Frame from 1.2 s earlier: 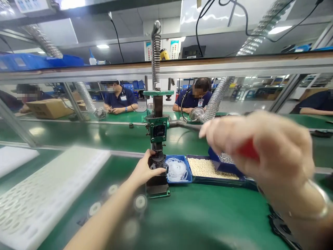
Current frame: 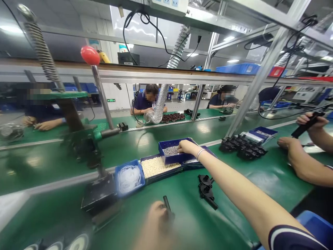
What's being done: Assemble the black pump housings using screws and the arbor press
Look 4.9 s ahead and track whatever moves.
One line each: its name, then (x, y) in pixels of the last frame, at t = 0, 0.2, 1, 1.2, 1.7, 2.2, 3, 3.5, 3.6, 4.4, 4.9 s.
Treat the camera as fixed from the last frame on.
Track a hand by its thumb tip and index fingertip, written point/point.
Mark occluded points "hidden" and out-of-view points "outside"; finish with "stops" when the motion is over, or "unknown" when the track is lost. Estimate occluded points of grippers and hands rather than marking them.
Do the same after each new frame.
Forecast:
black pump housing assembly: (166, 214) (166, 212) (166, 221) (166, 221) (166, 221) (166, 221) (166, 222) stops
small silver screw: hidden hidden (169, 167) (161, 206) (152, 212) (158, 225) (157, 225) hidden hidden hidden hidden
small silver screw: hidden hidden hidden hidden hidden (178, 147) (176, 211) (175, 223) hidden hidden hidden
left hand: (171, 230)/(169, 212) (179, 225)/(173, 218) (169, 226)/(161, 208) (158, 212)/(158, 209) (150, 213)/(151, 218) (155, 227)/(160, 226) (158, 228)/(160, 224) (154, 232)/(161, 231) (154, 231)/(161, 230) (165, 244)/(166, 213) (169, 246)/(162, 210)
right hand: (173, 148)/(174, 146) (174, 150)/(175, 149) (170, 170)/(168, 165) (168, 204)/(154, 199) (174, 151)/(174, 151) (178, 148)/(180, 148) (178, 207)/(180, 209) (182, 231)/(173, 224) (182, 235)/(172, 225) (173, 148)/(177, 150) (164, 181)/(167, 182)

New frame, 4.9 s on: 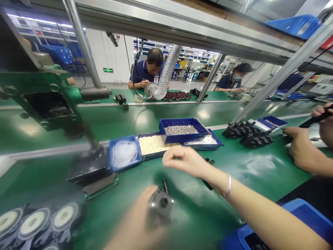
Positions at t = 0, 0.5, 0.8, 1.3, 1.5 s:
small silver screw: (163, 163) (160, 189) (161, 190) (157, 188) (158, 190)
left hand: (162, 221)/(158, 189) (160, 220)/(164, 197) (160, 221)/(164, 198) (158, 213)/(167, 201) (157, 214)/(164, 199)
right hand: (164, 162)/(167, 163) (163, 195)/(161, 193) (176, 137)/(171, 134) (176, 129)/(178, 131) (178, 123)/(176, 125)

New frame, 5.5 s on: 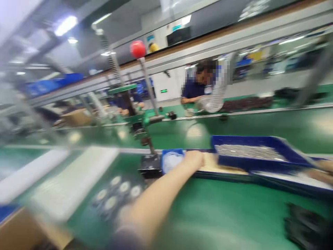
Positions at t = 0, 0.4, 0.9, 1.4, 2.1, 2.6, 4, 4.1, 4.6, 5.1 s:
black pump cover with spout: (307, 229) (307, 229) (307, 229) (307, 229) (307, 229) (275, 239) (195, 205) (196, 205) (194, 205) (202, 226)
small white shaft: hidden hidden hidden (204, 217) (208, 221) (275, 230) (201, 211) (201, 212) (199, 213) (206, 249)
small cream washer: hidden hidden hidden (199, 213) (206, 218) hidden (198, 209) (199, 210) hidden hidden
left hand: (204, 164)/(201, 162) (200, 164)/(202, 165) (211, 185)/(212, 191) (202, 208)/(201, 218) (209, 219)/(207, 221) outside/(218, 215) (201, 216)/(194, 196) (198, 215)/(196, 197) (193, 215)/(199, 201) (200, 231)/(200, 204)

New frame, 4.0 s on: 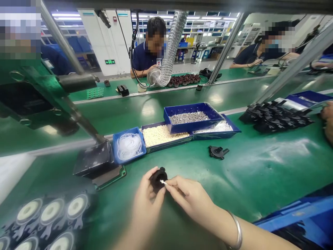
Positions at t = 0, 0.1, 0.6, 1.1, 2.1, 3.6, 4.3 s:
arbor press lever with red knob: (61, 42) (61, 42) (61, 42) (61, 42) (61, 42) (61, 42) outside
black pump cover with spout: (158, 179) (159, 178) (159, 181) (165, 209) (142, 183) (112, 214) (59, 156)
black pump base with white impeller: (62, 244) (62, 244) (62, 244) (62, 244) (128, 203) (120, 217) (86, 158)
small white shaft: (164, 183) (164, 183) (162, 185) (172, 218) (145, 190) hidden hidden
left hand: (164, 187)/(157, 170) (161, 187)/(159, 171) (158, 188)/(162, 173) (166, 204)/(164, 179) (138, 217)/(133, 183) (141, 227)/(130, 195) (97, 160)/(82, 144)
right hand: (169, 186)/(168, 191) (170, 187)/(169, 193) (167, 186)/(171, 196) (171, 189)/(160, 191) (148, 171)/(154, 171) (121, 200)/(131, 195) unknown

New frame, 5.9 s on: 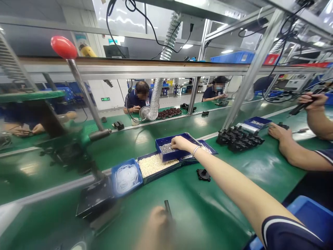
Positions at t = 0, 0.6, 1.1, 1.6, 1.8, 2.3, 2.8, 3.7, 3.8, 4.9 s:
black pump cover with spout: (166, 217) (167, 223) (163, 221) (163, 224) stops
black pump base with white impeller: hidden hidden (163, 233) (165, 237) (164, 237) (164, 239) stops
bunch of small silver screws: hidden (172, 145) (170, 164) (172, 217) (170, 216) (165, 197) (148, 205) (161, 193) (163, 194) (169, 193)
left hand: (177, 224)/(172, 215) (171, 223)/(169, 217) (166, 241)/(166, 216) (164, 243)/(164, 217) (165, 243)/(164, 217) outside/(163, 217) (153, 212)/(147, 211) (149, 231)/(156, 228) (149, 232)/(156, 229) (156, 208)/(159, 207)
right hand: (170, 147)/(171, 145) (169, 142)/(171, 144) (168, 163)/(170, 163) (175, 219)/(175, 220) (172, 221)/(174, 222) (165, 198)/(169, 200) (145, 205)/(149, 204) (163, 192)/(162, 193) (164, 192)/(164, 195) (171, 192)/(170, 195)

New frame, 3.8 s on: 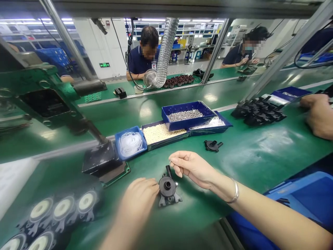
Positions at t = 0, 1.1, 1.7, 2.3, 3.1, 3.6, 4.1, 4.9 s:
bunch of small silver screws: (170, 160) (177, 161) (181, 166) (177, 179) (170, 199) (176, 146) (180, 106) hidden
left hand: (154, 191)/(161, 189) (161, 172)/(164, 172) (160, 174)/(168, 175) (175, 207)/(164, 171) (171, 204)/(168, 177) (171, 203)/(168, 177) (169, 208)/(169, 178) (171, 203)/(170, 180)
right hand: (172, 159)/(171, 162) (180, 160)/(177, 162) (184, 166)/(181, 168) (178, 178)/(181, 180) (179, 202)/(171, 201) (182, 195)/(171, 191) (180, 110)/(179, 109) (169, 192)/(164, 169)

